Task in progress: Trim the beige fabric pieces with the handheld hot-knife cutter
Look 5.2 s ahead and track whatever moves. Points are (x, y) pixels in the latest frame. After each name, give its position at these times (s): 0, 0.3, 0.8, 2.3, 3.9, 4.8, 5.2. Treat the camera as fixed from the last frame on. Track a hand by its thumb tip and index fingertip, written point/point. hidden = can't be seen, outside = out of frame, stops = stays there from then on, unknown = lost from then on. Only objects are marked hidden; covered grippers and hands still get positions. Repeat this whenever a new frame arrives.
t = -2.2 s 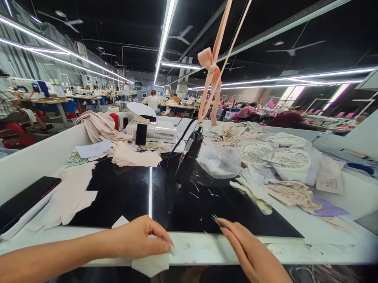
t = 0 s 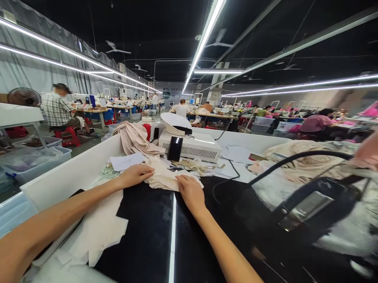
small beige fabric piece: (164, 176) (164, 176) (170, 180) stops
thin fabric trimmings: (298, 279) (298, 279) (298, 279) (298, 279) (278, 254) (280, 239) (281, 233)
left hand: (153, 173)/(155, 175) (155, 166)/(152, 174) (163, 175)/(164, 171) (163, 170)/(159, 160) outside unknown
right hand: (172, 185)/(174, 178) (172, 191)/(174, 184) (167, 193)/(170, 185) outside (267, 247)/(274, 246) (259, 234)/(264, 229) (264, 229)/(272, 230)

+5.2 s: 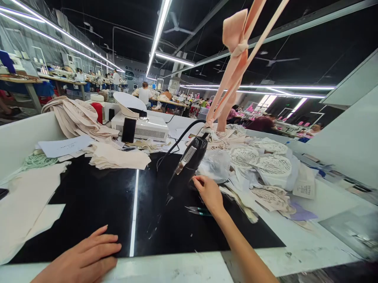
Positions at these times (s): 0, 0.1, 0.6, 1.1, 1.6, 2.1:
thin fabric trimmings: (194, 178) (196, 181) (201, 197) (198, 198) (208, 211) (186, 229)
right hand: (187, 180)/(191, 179) (192, 183)/(196, 185) (199, 197)/(203, 199) (196, 202)/(200, 203) (209, 208)/(205, 215) (192, 226)/(186, 233)

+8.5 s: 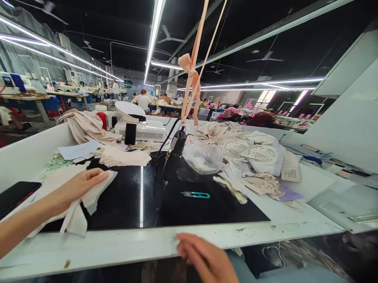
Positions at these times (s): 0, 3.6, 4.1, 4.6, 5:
black hot-knife cutter: (174, 156) (174, 156) (174, 156) (178, 160) (180, 162)
folded pale beige fabric piece: (80, 200) (100, 227) (120, 231) (128, 228) (129, 228)
left hand: (113, 175)/(105, 184) (120, 202)/(116, 211) (137, 218)/(141, 220) (142, 224)/(148, 223) (146, 217)/(147, 220)
right hand: (191, 233)/(182, 233) (104, 253)/(109, 261) (145, 240)/(144, 232) unknown

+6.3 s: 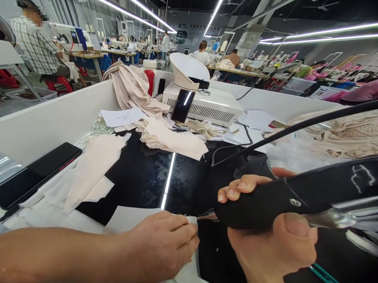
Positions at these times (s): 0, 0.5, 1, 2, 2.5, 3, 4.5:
black hot-knife cutter: (292, 200) (295, 197) (295, 203) (296, 201) (291, 199) (285, 193) outside
folded pale beige fabric piece: (157, 234) (153, 231) (153, 232) (153, 232) (152, 232) (153, 231) (153, 217)
left hand: (191, 245)/(196, 238) (193, 248)/(193, 235) (192, 249)/(193, 234) (195, 249)/(194, 234) (197, 246)/(194, 232) (194, 244)/(193, 232) (197, 274)/(196, 255)
right hand: (279, 203)/(273, 171) (284, 205)/(269, 172) (289, 206)/(274, 172) (276, 199)/(272, 171) (273, 202)/(266, 170) (260, 198)/(258, 168) outside

